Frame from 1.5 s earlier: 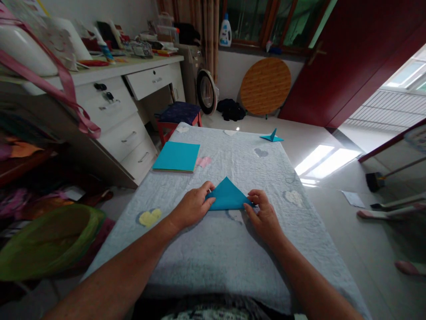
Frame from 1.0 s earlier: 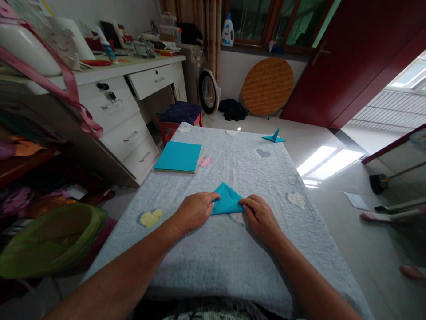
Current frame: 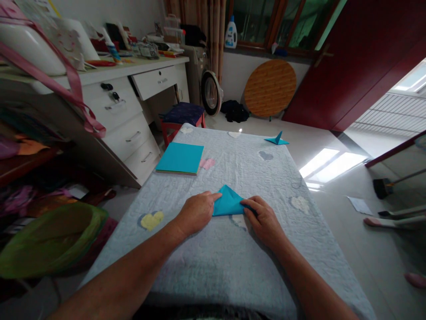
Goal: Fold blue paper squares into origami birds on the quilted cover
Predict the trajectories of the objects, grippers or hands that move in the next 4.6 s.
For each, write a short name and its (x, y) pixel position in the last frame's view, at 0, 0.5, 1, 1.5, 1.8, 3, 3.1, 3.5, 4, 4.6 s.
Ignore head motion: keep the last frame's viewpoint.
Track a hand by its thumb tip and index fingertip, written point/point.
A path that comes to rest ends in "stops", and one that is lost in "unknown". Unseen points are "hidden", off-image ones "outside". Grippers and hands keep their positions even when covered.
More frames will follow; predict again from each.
left hand: (212, 203)/(221, 195) (212, 204)/(222, 197) (211, 203)/(221, 196) (212, 204)/(222, 197) (213, 204)/(222, 198) (197, 240)/(205, 216) (195, 240)/(204, 217) (190, 241)/(197, 220) (187, 232)/(191, 216) (209, 202)/(208, 205)
right hand: (246, 208)/(239, 204) (246, 209)/(239, 205) (246, 209)/(239, 205) (244, 214)/(236, 209) (224, 226)/(220, 206) (215, 249)/(212, 216) (220, 246)/(216, 215) (253, 240)/(248, 213) (269, 230)/(263, 217) (250, 205)/(249, 205)

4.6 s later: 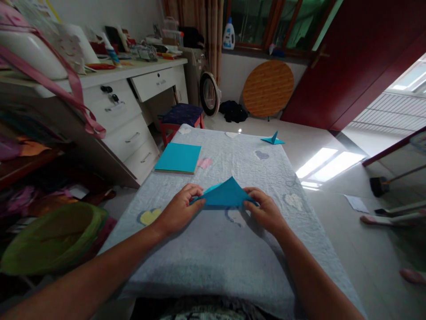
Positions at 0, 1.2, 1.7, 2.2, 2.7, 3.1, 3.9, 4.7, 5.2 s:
blue origami paper sheet: (226, 195) (225, 188) (223, 202) (219, 203) (222, 204) (221, 199) (224, 200) stops
left hand: (205, 199)/(204, 202) (206, 188)/(202, 191) (210, 193)/(204, 180) (209, 205)/(208, 189) (208, 198)/(207, 191) (207, 195)/(205, 189) (209, 198)/(208, 190) (211, 198)/(214, 198) (213, 205)/(220, 207)
right hand: (245, 202)/(244, 203) (248, 199)/(249, 202) (245, 199)/(250, 184) (224, 216)/(221, 204) (247, 205)/(246, 192) (247, 208)/(244, 203) (245, 205)/(240, 195) (244, 205)/(236, 201) (241, 209)/(233, 208)

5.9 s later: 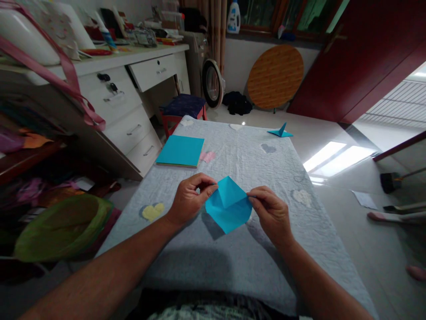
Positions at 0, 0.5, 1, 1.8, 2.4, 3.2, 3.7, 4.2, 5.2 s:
blue origami paper sheet: (228, 206) (229, 202) (232, 209) (233, 216) (231, 215) (224, 207) (228, 205) (228, 208) (232, 197)
left hand: (216, 187)/(215, 187) (216, 191)/(218, 192) (226, 201)/(231, 201) (234, 208)/(237, 210) (228, 199)/(227, 203) (226, 189)/(219, 190) (228, 190)/(221, 190) (227, 196)/(227, 199) (231, 216)/(230, 182)
right hand: (250, 198)/(246, 198) (251, 201)/(245, 200) (248, 203)/(240, 202) (242, 208)/(236, 210) (246, 205)/(242, 197) (235, 211)/(239, 211) (242, 207)/(241, 200) (239, 209)/(237, 205) (243, 204)/(249, 201)

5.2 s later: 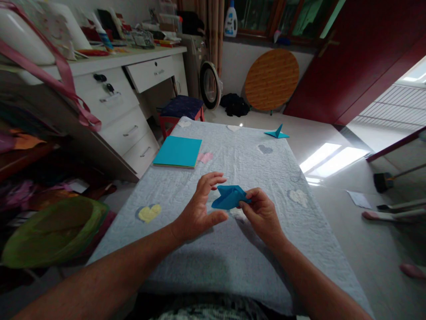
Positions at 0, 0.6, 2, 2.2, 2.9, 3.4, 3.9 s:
left hand: (228, 216)/(227, 182) (227, 199)/(222, 178) (229, 233)/(232, 230) (227, 234)/(232, 229) (225, 229)/(226, 209) (222, 239)/(230, 216) (221, 206)/(218, 197)
right hand: (241, 204)/(246, 201) (239, 201)/(242, 188) (227, 230)/(216, 210) (222, 225)/(215, 205) (235, 205)/(235, 186) (242, 200)/(240, 184) (253, 192)/(248, 186)

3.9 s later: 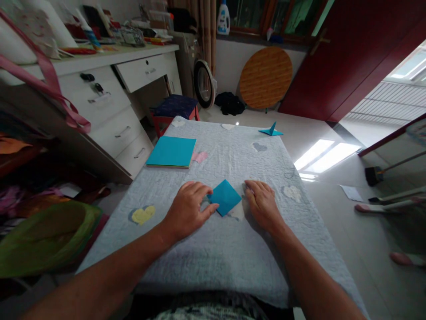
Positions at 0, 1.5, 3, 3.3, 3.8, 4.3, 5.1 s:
blue origami paper sheet: (224, 197) (225, 191) (223, 189) (224, 190) (226, 191) (222, 195) (222, 195)
left hand: (216, 205)/(213, 195) (220, 200)/(216, 178) (221, 201)/(220, 192) (223, 203)/(222, 194) (220, 201)/(221, 200) (224, 204)/(221, 196) (222, 207)/(225, 203)
right hand: (248, 190)/(243, 184) (239, 195)/(241, 193) (240, 193)/(242, 186) (239, 195)/(238, 186) (241, 194)/(242, 178) (237, 195)/(233, 190) (236, 196)/(237, 195)

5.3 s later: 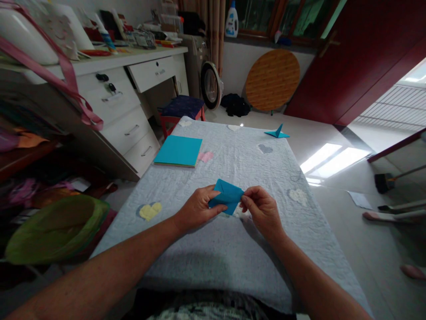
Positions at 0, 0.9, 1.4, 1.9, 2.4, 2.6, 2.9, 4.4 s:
blue origami paper sheet: (227, 196) (225, 195) (227, 195) (225, 195) (227, 193) (227, 194) (227, 195) (223, 208)
left hand: (228, 207)/(230, 208) (227, 206)/(227, 208) (227, 205)/(227, 203) (227, 203)/(225, 205) (229, 206)/(225, 205) (230, 206)/(225, 206) (229, 207)/(227, 203) (228, 203)/(226, 187)
right hand: (242, 197)/(244, 198) (238, 208)/(232, 202) (236, 207)/(229, 206) (236, 205)/(237, 206) (236, 206)/(230, 200) (237, 205)/(231, 199) (235, 205)/(227, 200) (229, 212)/(231, 211)

